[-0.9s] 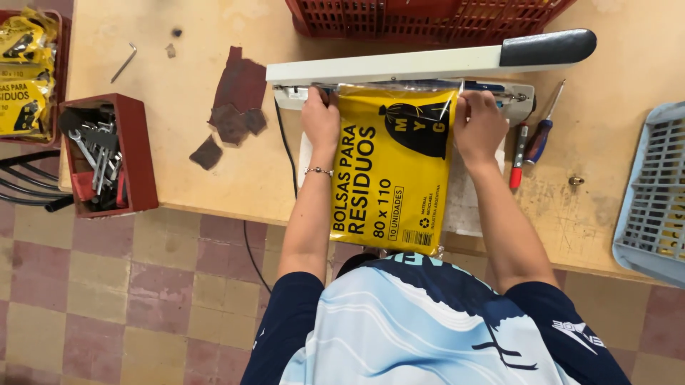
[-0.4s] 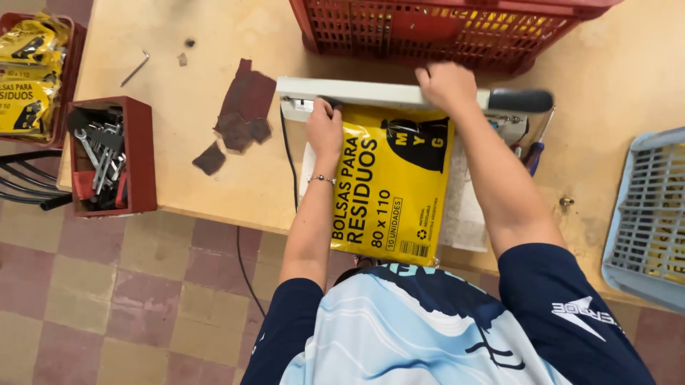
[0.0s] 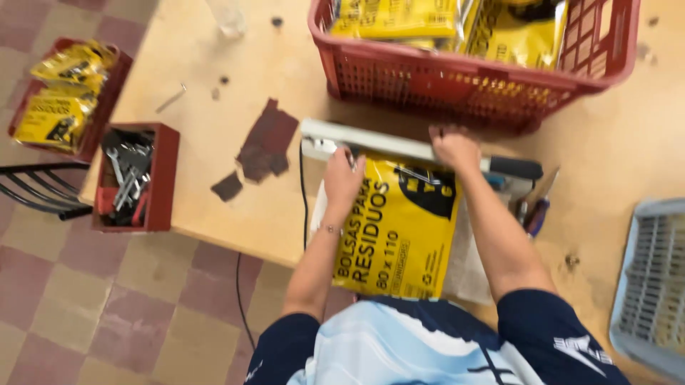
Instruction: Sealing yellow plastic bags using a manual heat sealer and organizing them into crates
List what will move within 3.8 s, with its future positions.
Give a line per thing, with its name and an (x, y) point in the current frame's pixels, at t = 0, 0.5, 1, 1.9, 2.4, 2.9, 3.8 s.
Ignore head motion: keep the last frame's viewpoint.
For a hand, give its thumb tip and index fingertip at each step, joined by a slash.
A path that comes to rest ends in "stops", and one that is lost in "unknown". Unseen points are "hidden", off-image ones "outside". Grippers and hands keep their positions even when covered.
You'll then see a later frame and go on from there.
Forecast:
yellow pack of garbage bags: (398, 227) (400, 220) (399, 221) (402, 222) (399, 224) (384, 245) (366, 216)
white heat sealer lever with black handle: (420, 150) (419, 148) (418, 148) (417, 146) (428, 142) (443, 144) (443, 144)
left hand: (363, 156)/(349, 154) (370, 186)/(348, 176) (372, 187)/(350, 176) (373, 189)/(348, 176) (367, 198)/(355, 189) (340, 236)/(336, 231) (307, 256)/(302, 234)
right hand: (429, 129)/(444, 139) (428, 127)/(441, 139) (425, 126)/(440, 139) (425, 125)/(441, 135) (435, 112)/(439, 112) (401, 171)/(412, 180) (413, 231)/(413, 215)

